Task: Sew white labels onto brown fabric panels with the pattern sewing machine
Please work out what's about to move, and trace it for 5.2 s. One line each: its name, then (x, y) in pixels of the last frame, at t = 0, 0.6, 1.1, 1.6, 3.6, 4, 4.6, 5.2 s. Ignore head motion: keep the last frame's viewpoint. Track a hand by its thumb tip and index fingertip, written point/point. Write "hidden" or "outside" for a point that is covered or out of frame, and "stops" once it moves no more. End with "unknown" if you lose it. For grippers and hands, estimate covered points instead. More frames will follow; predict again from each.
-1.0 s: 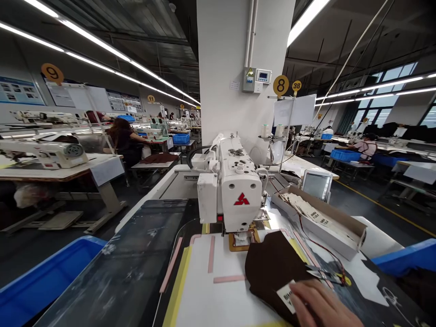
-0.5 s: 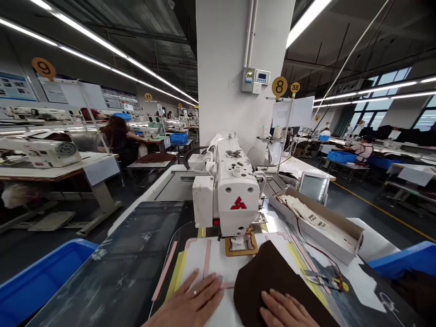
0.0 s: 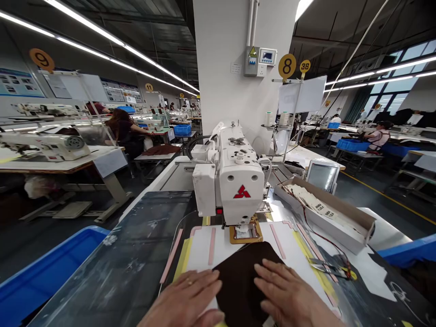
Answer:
brown fabric panel: (245, 286) (249, 280) (249, 276) (245, 297) (258, 322) (250, 312) (255, 316) (254, 311)
white BIMBA Y LOLA label: hidden (257, 306) (255, 287) (251, 324) (265, 310) (252, 316) (250, 324) (248, 322)
left hand: (221, 316)/(227, 283) (221, 252)/(220, 238) (224, 235)/(220, 245) (233, 279)/(214, 287) (240, 295)/(249, 295) unknown
right hand: (266, 302)/(253, 285) (268, 257)/(265, 244) (270, 300)/(261, 277) (271, 313)/(263, 309) outside outside/(254, 324) (248, 288)/(250, 299) outside/(249, 305)

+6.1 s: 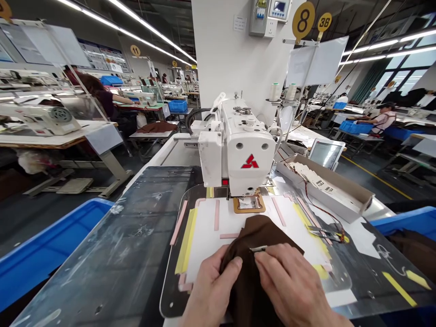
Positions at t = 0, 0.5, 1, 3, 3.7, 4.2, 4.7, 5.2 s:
brown fabric panel: (255, 265) (256, 274) (255, 258) (265, 264) (265, 270) (265, 269) (269, 270) (270, 275)
white BIMBA Y LOLA label: (260, 249) (258, 256) (244, 265) (251, 281) (257, 279) (259, 282) (259, 280) (262, 284)
metal thread snips with yellow end: (328, 234) (328, 234) (328, 234) (326, 230) (267, 254) (264, 257) (300, 241) (266, 261)
left hand: (243, 256)/(248, 246) (238, 257)/(244, 250) (239, 253)/(242, 253) (246, 257)/(244, 256) (248, 259)/(248, 259) (249, 262)/(250, 262) (250, 261)/(250, 271) (251, 263)/(253, 262)
right hand: (266, 260)/(258, 258) (276, 246)/(271, 254) (254, 277)/(243, 264) (319, 227)/(315, 225) (262, 255)/(264, 262) (256, 258)/(268, 267) (294, 243)/(298, 258) (262, 263)/(271, 275)

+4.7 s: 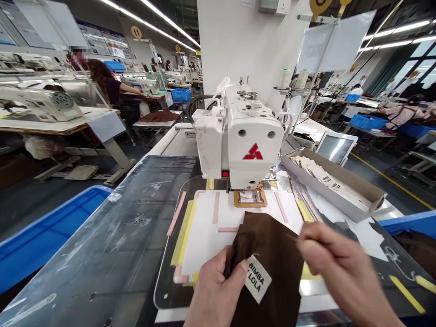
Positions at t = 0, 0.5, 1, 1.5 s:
brown fabric panel: (267, 268) (268, 274) (268, 276) (267, 279)
white BIMBA Y LOLA label: (256, 278) (259, 283) (259, 282) (262, 284)
metal thread snips with yellow end: (303, 242) (264, 259) (275, 257) (260, 254)
left hand: (248, 258)/(247, 267) (249, 260)/(250, 259) (249, 263)/(252, 257) (250, 266)/(254, 262)
right hand: (297, 243)/(300, 259) (260, 260)/(269, 274) (268, 268)/(270, 264) (257, 254)/(265, 271)

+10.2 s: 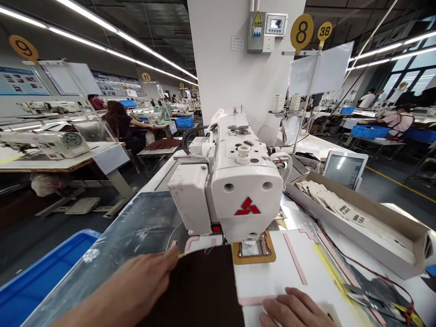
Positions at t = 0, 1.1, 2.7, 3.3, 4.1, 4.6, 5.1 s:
brown fabric panel: (201, 291) (152, 282) stops
thin white backing sheet: hidden outside (253, 293) (250, 266) stops
left hand: (168, 280)/(178, 273) (230, 310)/(242, 293) outside/(251, 310) outside/(248, 268) (234, 303)/(249, 264) (243, 311)/(251, 263) (239, 299)/(250, 263)

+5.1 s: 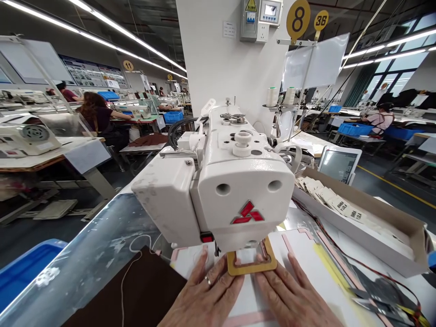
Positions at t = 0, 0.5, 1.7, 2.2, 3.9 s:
brown fabric panel: (133, 295) (133, 295) (147, 324) outside outside
thin white backing sheet: (248, 272) (248, 273) (243, 255) hidden hidden
left hand: (235, 318)/(248, 276) outside/(248, 277) (155, 298)/(160, 262) unknown
right hand: (270, 301)/(257, 276) (268, 301)/(253, 272) outside/(305, 308) unknown

